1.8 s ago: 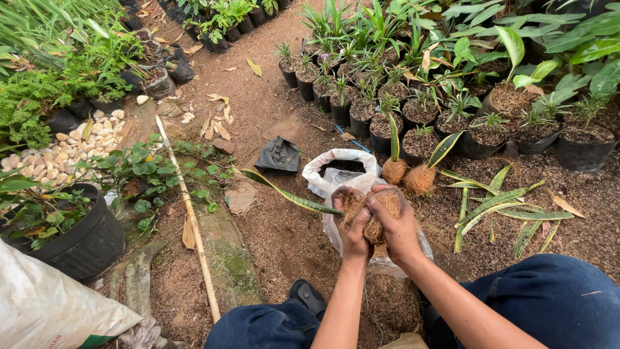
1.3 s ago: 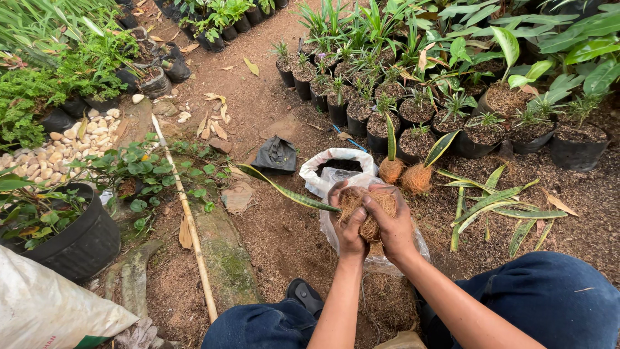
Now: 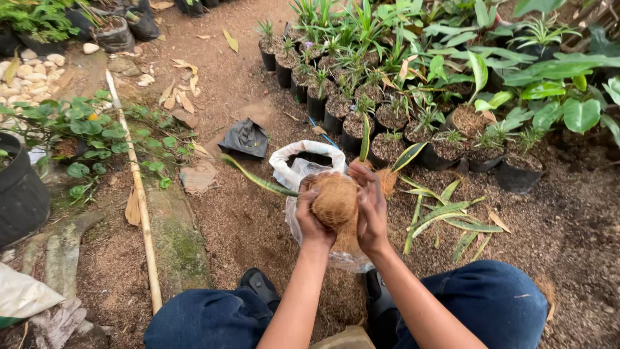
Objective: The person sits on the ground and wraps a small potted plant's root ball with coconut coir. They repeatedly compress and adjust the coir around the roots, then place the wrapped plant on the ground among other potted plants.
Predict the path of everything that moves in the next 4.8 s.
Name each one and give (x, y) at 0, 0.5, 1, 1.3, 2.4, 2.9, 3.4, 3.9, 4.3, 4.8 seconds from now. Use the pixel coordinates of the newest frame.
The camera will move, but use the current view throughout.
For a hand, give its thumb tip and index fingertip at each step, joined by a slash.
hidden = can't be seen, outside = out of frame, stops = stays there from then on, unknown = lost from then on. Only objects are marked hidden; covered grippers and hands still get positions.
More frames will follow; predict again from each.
coir-wrapped snake plant: (333, 199) (323, 198) (323, 197) (329, 202) (337, 207) (339, 195) (342, 192) (338, 197) (341, 203) (319, 198)
left hand: (312, 191)/(321, 178) (316, 192)/(314, 183) (305, 181)/(313, 177) (320, 190)/(320, 183) (341, 197)/(337, 189) (305, 176)/(310, 155) (316, 186)/(307, 153) (269, 178)/(254, 155) (323, 179)/(333, 164) (296, 179)/(309, 174)
right hand: (359, 197)/(357, 167) (326, 211)/(341, 178) (334, 201)/(346, 167) (340, 201)/(347, 184) (362, 187)/(345, 192) (368, 183)/(365, 175) (371, 182)/(356, 179) (367, 187)/(366, 182) (366, 187)/(346, 183) (335, 215)/(348, 179)

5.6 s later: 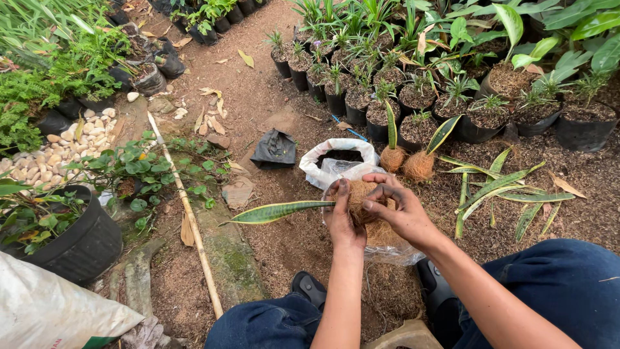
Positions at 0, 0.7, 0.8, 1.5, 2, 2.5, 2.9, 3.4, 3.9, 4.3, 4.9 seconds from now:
coir-wrapped snake plant: (358, 201) (352, 194) (356, 195) (380, 195) (406, 183) (376, 206) (356, 204) (370, 209) (365, 204) (369, 207) (370, 203)
left hand: (343, 186)/(339, 185) (331, 185)/(336, 176) (336, 186)/(339, 177) (385, 190)/(366, 181) (357, 207)/(332, 185) (389, 206)/(377, 185) (329, 192)/(342, 180) (342, 194)/(358, 187) (362, 202)/(361, 181) (339, 189)/(358, 176) (386, 203)/(365, 180)
right hand: (366, 208)/(371, 207) (359, 225)/(359, 168) (355, 235)/(362, 165) (388, 181)/(382, 165) (434, 166)/(419, 162) (395, 183)/(384, 181) (381, 209)/(383, 160) (364, 204)/(360, 185) (372, 194)/(384, 158) (363, 231)/(368, 183) (389, 183)/(375, 176)

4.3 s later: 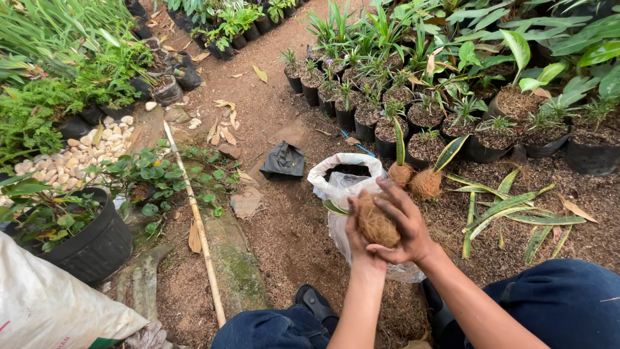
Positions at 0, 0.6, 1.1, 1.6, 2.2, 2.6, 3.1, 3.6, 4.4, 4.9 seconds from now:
coir-wrapped snake plant: (376, 221) (377, 217) (373, 215) (380, 221) (398, 201) (382, 226) (363, 215) (373, 205) (363, 219) (352, 216)
loose bunch of coconut coir: hidden hidden hidden hidden hidden hidden hidden (393, 207) (400, 219) (391, 209)
left hand: (347, 202)/(366, 191) (393, 218)/(373, 195) (372, 208)/(353, 194) (372, 209)/(373, 198) (355, 207)/(351, 185) (370, 212)/(376, 205) (339, 202)/(348, 197) (379, 218)/(367, 190) (371, 227)/(362, 200) (337, 209)/(339, 194)
right hand: (369, 244)/(376, 197) (396, 198)/(382, 191) (406, 195)/(378, 189) (385, 208)/(379, 193) (422, 188)/(416, 182) (399, 205)/(385, 202) (358, 237)/(373, 188) (385, 212)/(394, 194) (387, 209)/(374, 211) (371, 218)/(381, 191)

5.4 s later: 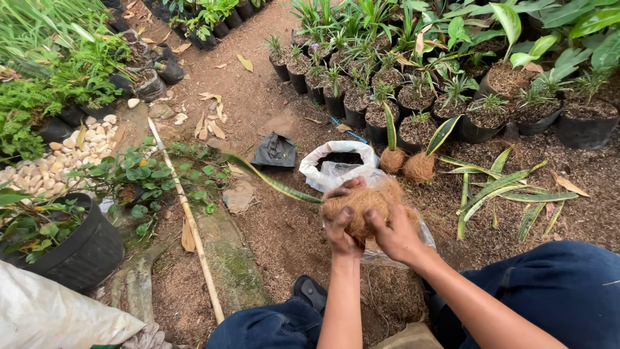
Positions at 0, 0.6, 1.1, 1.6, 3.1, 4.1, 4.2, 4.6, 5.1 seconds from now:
coir-wrapped snake plant: (359, 209) (359, 209) (329, 196) (309, 217) (366, 193) (332, 214) (347, 218) (356, 218) (337, 219)
left hand: (351, 211)/(345, 191) (333, 199)/(344, 188) (301, 204)/(298, 173) (288, 211)/(297, 187) (311, 202)/(304, 169) (308, 207)/(328, 189) (321, 202)/(343, 185) (345, 205)/(349, 195) (313, 206)/(329, 194)
right hand: (372, 212)/(372, 199) (349, 249)/(359, 191) (341, 178)/(340, 172) (320, 194)/(311, 190) (382, 178)/(373, 173) (333, 248)/(327, 201) (337, 238)/(330, 207) (362, 190)/(355, 188) (337, 253)/(334, 208)

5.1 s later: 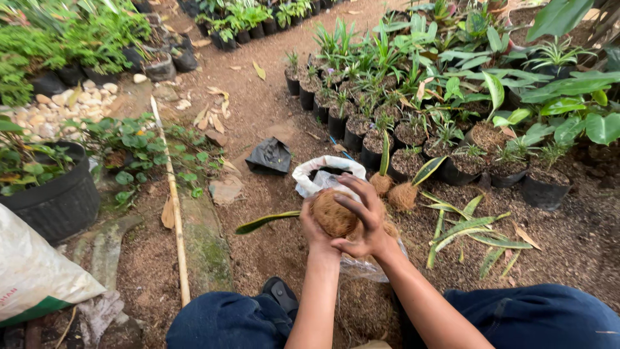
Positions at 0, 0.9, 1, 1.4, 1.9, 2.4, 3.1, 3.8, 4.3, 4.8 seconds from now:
coir-wrapped snake plant: (334, 212) (332, 210) (330, 211) (352, 220) (346, 218) (351, 207) (342, 217) (355, 207) (360, 218) (340, 216)
left hand: (311, 200)/(328, 193) (313, 198)/(322, 193) (305, 199)/(320, 192) (335, 200)/(344, 197) (348, 203)/(335, 178) (356, 200)/(350, 187) (315, 196)/(335, 192) (358, 202)/(345, 181) (358, 205)/(362, 199) (316, 201)/(333, 196)
right hand: (332, 239)/(338, 197) (366, 191)/(349, 174) (367, 208)/(349, 171) (346, 212)/(346, 203) (358, 198)/(352, 197) (360, 202)/(359, 197) (328, 241)/(331, 203) (369, 192)/(365, 191) (375, 195)/(363, 191) (329, 241)/(332, 202)

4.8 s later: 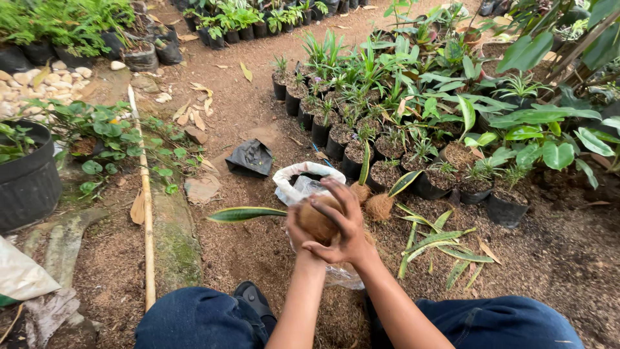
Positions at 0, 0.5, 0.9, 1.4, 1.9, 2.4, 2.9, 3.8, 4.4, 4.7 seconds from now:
coir-wrapped snake plant: (320, 219) (329, 222) (334, 212) (321, 224) (316, 216) (323, 209) (314, 219) (317, 220) (324, 216) (335, 207)
left hand: (296, 204)/(313, 200) (333, 210)/(332, 207) (321, 215)/(303, 186) (326, 209)/(322, 209) (305, 202)/(302, 203) (327, 204)/(315, 186) (311, 213)/(309, 202) (319, 221)/(312, 198) (328, 216)/(322, 196) (315, 209)/(302, 186)
right hand: (308, 243)/(314, 204) (345, 201)/(337, 192) (341, 204)/(343, 196) (337, 203)/(325, 201) (311, 224)/(320, 193) (315, 223)/(336, 195) (319, 220)/(333, 201) (334, 204)/(323, 185) (339, 202)/(330, 194) (349, 193)/(343, 192)

